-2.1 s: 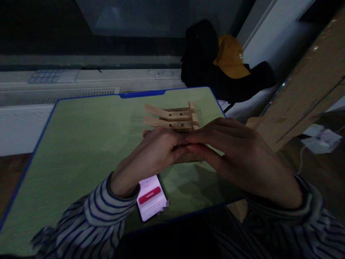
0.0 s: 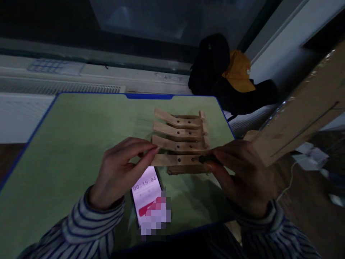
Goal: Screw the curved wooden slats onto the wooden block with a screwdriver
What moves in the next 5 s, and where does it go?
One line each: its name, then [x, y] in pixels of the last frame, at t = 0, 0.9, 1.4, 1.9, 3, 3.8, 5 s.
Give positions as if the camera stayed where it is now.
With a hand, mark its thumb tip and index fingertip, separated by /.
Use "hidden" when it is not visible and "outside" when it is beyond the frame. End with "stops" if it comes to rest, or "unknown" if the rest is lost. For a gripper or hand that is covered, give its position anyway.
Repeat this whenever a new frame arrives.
small black-handled screwdriver: [209, 158] hidden hidden [205, 163] [205, 156] [209, 153] [206, 152]
left hand: [154, 153]/[157, 150] [159, 174]/[164, 156] unknown

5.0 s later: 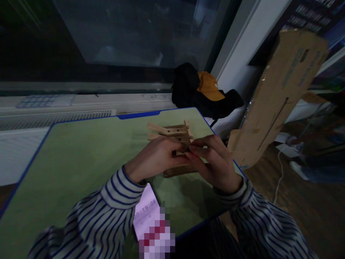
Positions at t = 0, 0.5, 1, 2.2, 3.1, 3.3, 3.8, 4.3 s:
left hand: [190, 156]/[187, 158] [192, 159]/[189, 159] [194, 160]/[194, 161] [192, 160]/[192, 159] [191, 160]/[189, 162] [191, 159]/[191, 161] [193, 160]/[193, 163] [192, 160]/[194, 162]
right hand: [190, 156]/[190, 153] [192, 156]/[193, 150] [193, 157]/[193, 150] [191, 157]/[191, 151] [195, 162]/[189, 146] [194, 157]/[196, 148] [193, 159]/[190, 150] [193, 162]/[188, 150]

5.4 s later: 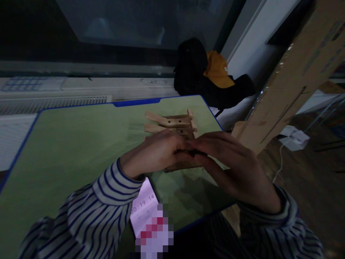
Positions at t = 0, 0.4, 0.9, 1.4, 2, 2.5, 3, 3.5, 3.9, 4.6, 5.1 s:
small black-handled screwdriver: [197, 153] [194, 150] [201, 148] [200, 152] [201, 152] [202, 147] [196, 153] [196, 154] [201, 153] [200, 151] [199, 150]
right hand: [198, 160]/[192, 145] [195, 156]/[192, 142] [196, 152]/[202, 146] [197, 153]/[200, 149] [197, 157]/[199, 151] [201, 154]/[202, 144] [200, 160]/[196, 150] [201, 164]/[194, 150] [199, 161]/[199, 145] [198, 159]/[197, 142] [197, 159]/[200, 143]

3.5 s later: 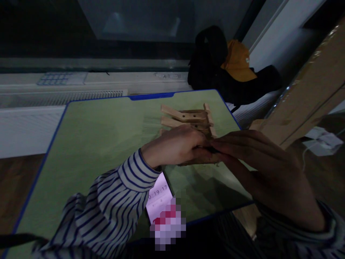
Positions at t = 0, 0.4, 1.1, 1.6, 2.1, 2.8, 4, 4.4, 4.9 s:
small black-handled screwdriver: [215, 149] [219, 148] [218, 146] [218, 145] [221, 144] [217, 142] [213, 144] [219, 146] [220, 145]
right hand: [219, 159]/[213, 144] [217, 156]/[219, 139] [217, 155]/[217, 137] [215, 154]/[220, 138] [215, 149]/[220, 139] [219, 151]/[221, 133] [221, 151]/[217, 135] [215, 154]/[217, 136] [215, 151]/[219, 134]

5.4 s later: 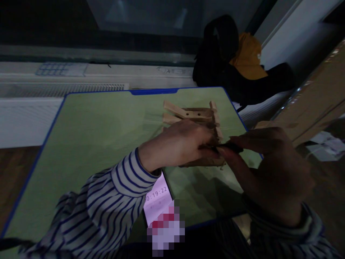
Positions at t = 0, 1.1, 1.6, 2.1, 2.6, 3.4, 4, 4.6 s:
small black-handled screwdriver: [230, 147] [230, 145] [228, 147] [223, 144] [222, 147] [224, 146] stops
left hand: [219, 156]/[218, 151] [215, 153]/[208, 152] [217, 155]/[214, 152] [211, 153]/[208, 154] [216, 152]/[218, 154] [219, 156]/[217, 154] [216, 154]/[217, 152] [214, 152]/[214, 152]
right hand: [223, 151]/[232, 141] [221, 150]/[235, 139] [218, 151]/[225, 141] [220, 153]/[226, 145] [231, 154]/[231, 143] [224, 157]/[229, 137] [225, 161]/[226, 139] [230, 158]/[228, 137]

